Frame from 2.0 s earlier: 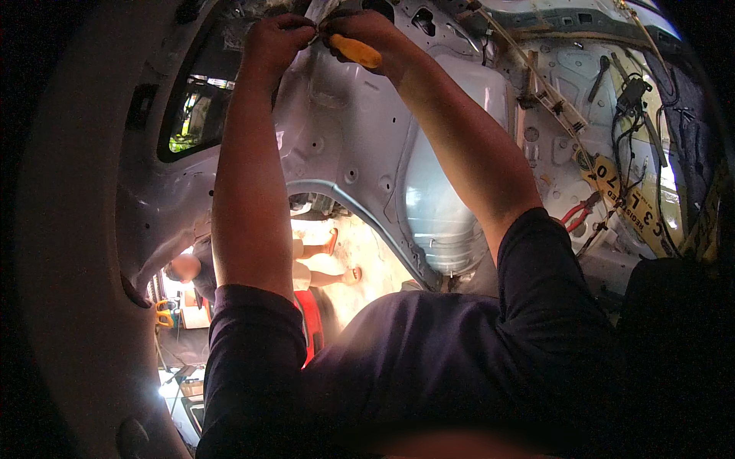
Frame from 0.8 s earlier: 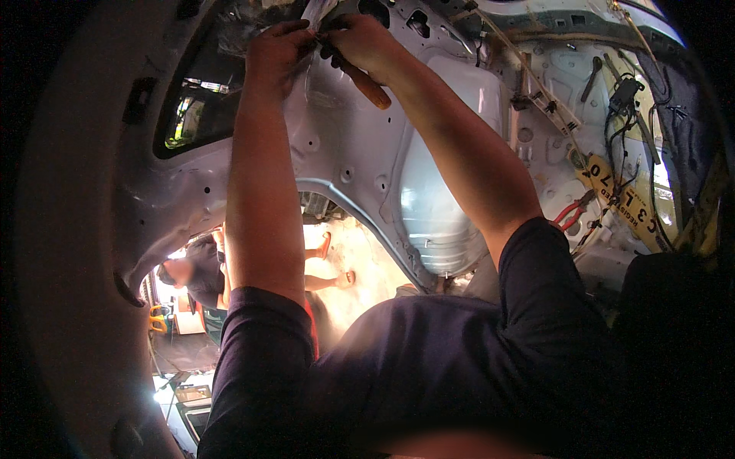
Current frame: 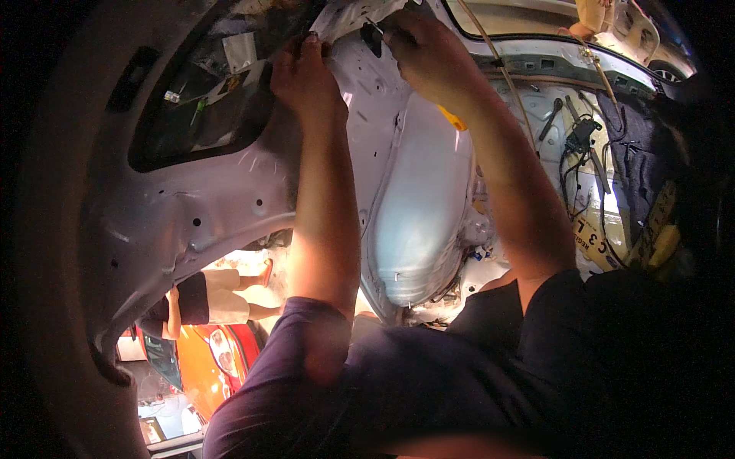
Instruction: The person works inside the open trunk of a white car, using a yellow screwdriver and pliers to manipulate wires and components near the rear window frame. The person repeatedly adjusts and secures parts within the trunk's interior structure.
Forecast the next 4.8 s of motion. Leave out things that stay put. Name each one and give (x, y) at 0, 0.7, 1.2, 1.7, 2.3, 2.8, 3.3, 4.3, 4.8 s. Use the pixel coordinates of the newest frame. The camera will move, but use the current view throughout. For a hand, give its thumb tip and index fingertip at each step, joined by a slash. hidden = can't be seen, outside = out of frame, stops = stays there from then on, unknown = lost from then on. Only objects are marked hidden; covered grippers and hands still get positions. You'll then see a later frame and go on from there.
yellow-handled screwdriver: (441, 110) (366, 26) (376, 30) (376, 55) hidden hidden (430, 288) hidden hidden
thin black wire: hidden (332, 16) (331, 37) (329, 58) (326, 58) hidden hidden hidden hidden
left hand: (314, 37)/(314, 33) (317, 52)/(318, 44) (334, 57)/(336, 47) (347, 73)/(352, 66) (391, 58)/(367, 31) (356, 282)/(358, 259) (314, 277)/(310, 266) (270, 226)/(271, 216) (268, 213)/(269, 203)
right hand: (382, 32)/(382, 27) (343, 39)/(342, 33) (354, 39)/(357, 37) (365, 64)/(357, 52) (375, 20)/(375, 13) unknown

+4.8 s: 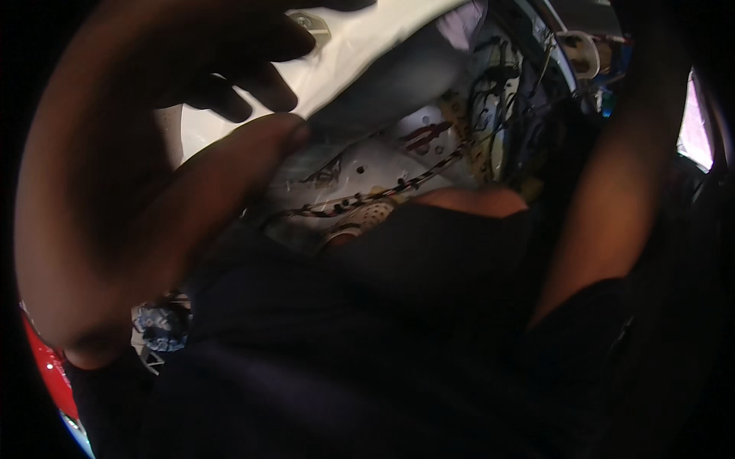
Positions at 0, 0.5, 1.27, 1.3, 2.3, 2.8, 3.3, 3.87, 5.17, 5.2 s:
yellow-handled screwdriver: hidden hidden (647, 32) (649, 31) (675, 69) hidden hidden hidden hidden hidden

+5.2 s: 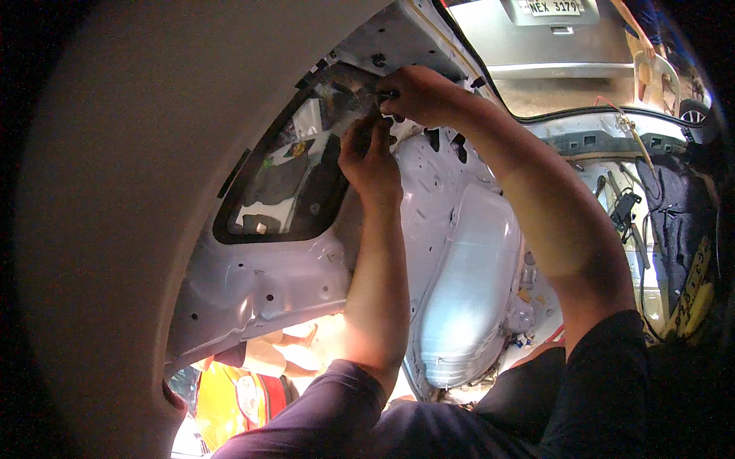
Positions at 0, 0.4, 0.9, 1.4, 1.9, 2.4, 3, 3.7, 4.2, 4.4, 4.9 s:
yellow-handled screwdriver: (388, 95) (422, 110) (463, 131) (466, 126) (469, 122) stops
left hand: (381, 122)/(378, 114) (384, 121)/(377, 111) (388, 125)/(381, 121) (394, 126)/(394, 124) (394, 124)/(392, 119) (394, 122)/(388, 116) (400, 123)/(397, 116) (406, 124)/(399, 110) (402, 118)/(398, 113) (403, 121)/(402, 119) (398, 124)/(399, 124)
right hand: (388, 109)/(382, 102) (393, 108)/(381, 104) (401, 109)/(396, 108) (404, 112)/(405, 109) (406, 110)/(404, 104) (407, 116)/(403, 111) (410, 112)/(407, 110) (412, 109)/(400, 94) (411, 114)/(401, 97) (412, 115)/(401, 97) (405, 115)/(401, 100)

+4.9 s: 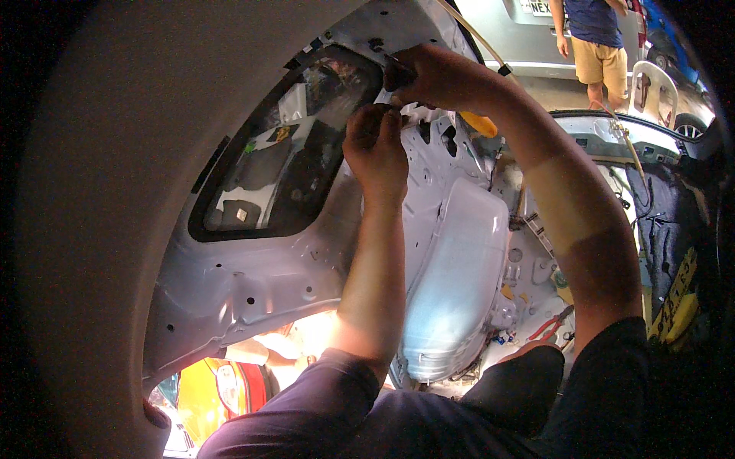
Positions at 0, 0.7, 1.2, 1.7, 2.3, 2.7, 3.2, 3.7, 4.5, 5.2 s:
yellow-handled screwdriver: (470, 117) (422, 126) (462, 187) (429, 174) (406, 178) (379, 154) (377, 158) (368, 148) (381, 131) (374, 135)
thin black wire: hidden (403, 116) hidden hidden (360, 145) (361, 143) hidden hidden (365, 144) hidden
left hand: (391, 113)/(393, 113) (393, 116)/(392, 117) (390, 130)/(390, 127) (387, 155)/(386, 153) (383, 167)/(385, 164) (384, 174)/(385, 163) (381, 179)/(389, 170) (379, 175)/(384, 167) (373, 157)/(396, 135) (371, 148)/(378, 132)
right hand: (401, 104)/(396, 88) (437, 139)/(422, 125) (410, 128)/(398, 106) (400, 143)/(372, 132) (395, 150)/(376, 154) (387, 158)/(373, 153) (390, 166)/(377, 156) (394, 178)/(383, 161) (396, 162)/(393, 147) (387, 139)/(392, 132)

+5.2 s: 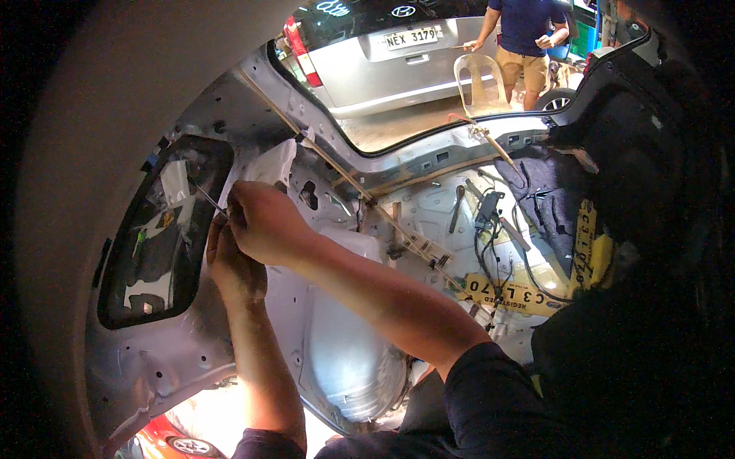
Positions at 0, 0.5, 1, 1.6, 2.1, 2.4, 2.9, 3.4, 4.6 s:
yellow-handled screwdriver: (225, 213) (228, 213) (271, 243) (262, 238) (268, 241) (268, 241) (256, 221) (258, 216) (262, 216)
red-handled pliers: (436, 338) (436, 338) (436, 338) (436, 338) (436, 338) (461, 328) (469, 321) (328, 238) (290, 227)
left hand: (228, 225)/(232, 208) (233, 222)/(238, 205) (248, 222)/(255, 211) (253, 217)/(261, 215) (251, 216)/(262, 217) (248, 212)/(258, 216) (257, 217)/(261, 220) (263, 216)/(262, 219) (265, 218)/(267, 215)
right hand: (236, 214)/(240, 207) (242, 215)/(241, 209) (259, 209)/(260, 209) (268, 201)/(263, 204) (357, 256)/(356, 247) (448, 327)/(460, 321) (459, 335)/(461, 328) (360, 263)/(339, 221) (337, 235)/(300, 206)

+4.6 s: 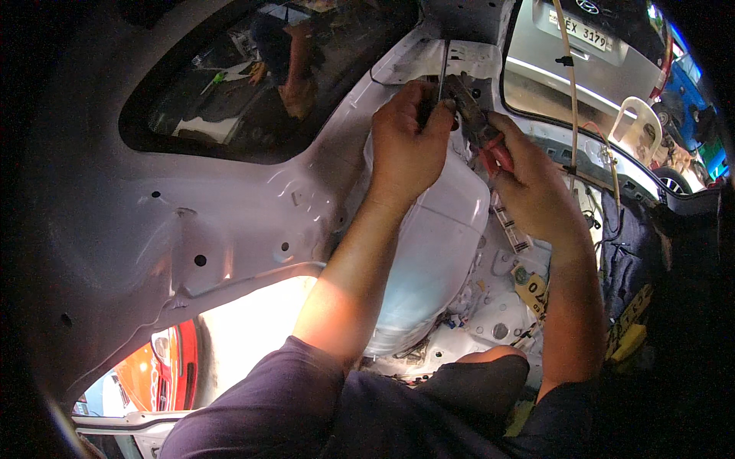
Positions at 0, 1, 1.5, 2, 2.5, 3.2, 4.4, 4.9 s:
yellow-handled screwdriver: (440, 101) (433, 120) (437, 107) (442, 117) (444, 113) (453, 101) (444, 95) (441, 94)
red-handled pliers: (483, 135) (485, 118) (478, 115) (488, 169) (491, 191) (477, 138) stops
left hand: (446, 105)/(445, 104) (431, 101)/(436, 90) (434, 87)/(440, 81) (443, 98)/(449, 95) (449, 99)/(453, 101) (455, 105)/(454, 108) (449, 95)/(451, 98) (448, 98)/(448, 102)
right hand: (505, 173)/(484, 118) (490, 157)/(478, 96) (465, 157)/(464, 106) (481, 214)/(476, 147) (477, 212)/(475, 171) (480, 156)/(482, 125) (484, 159)/(471, 123) (480, 157)/(469, 123)

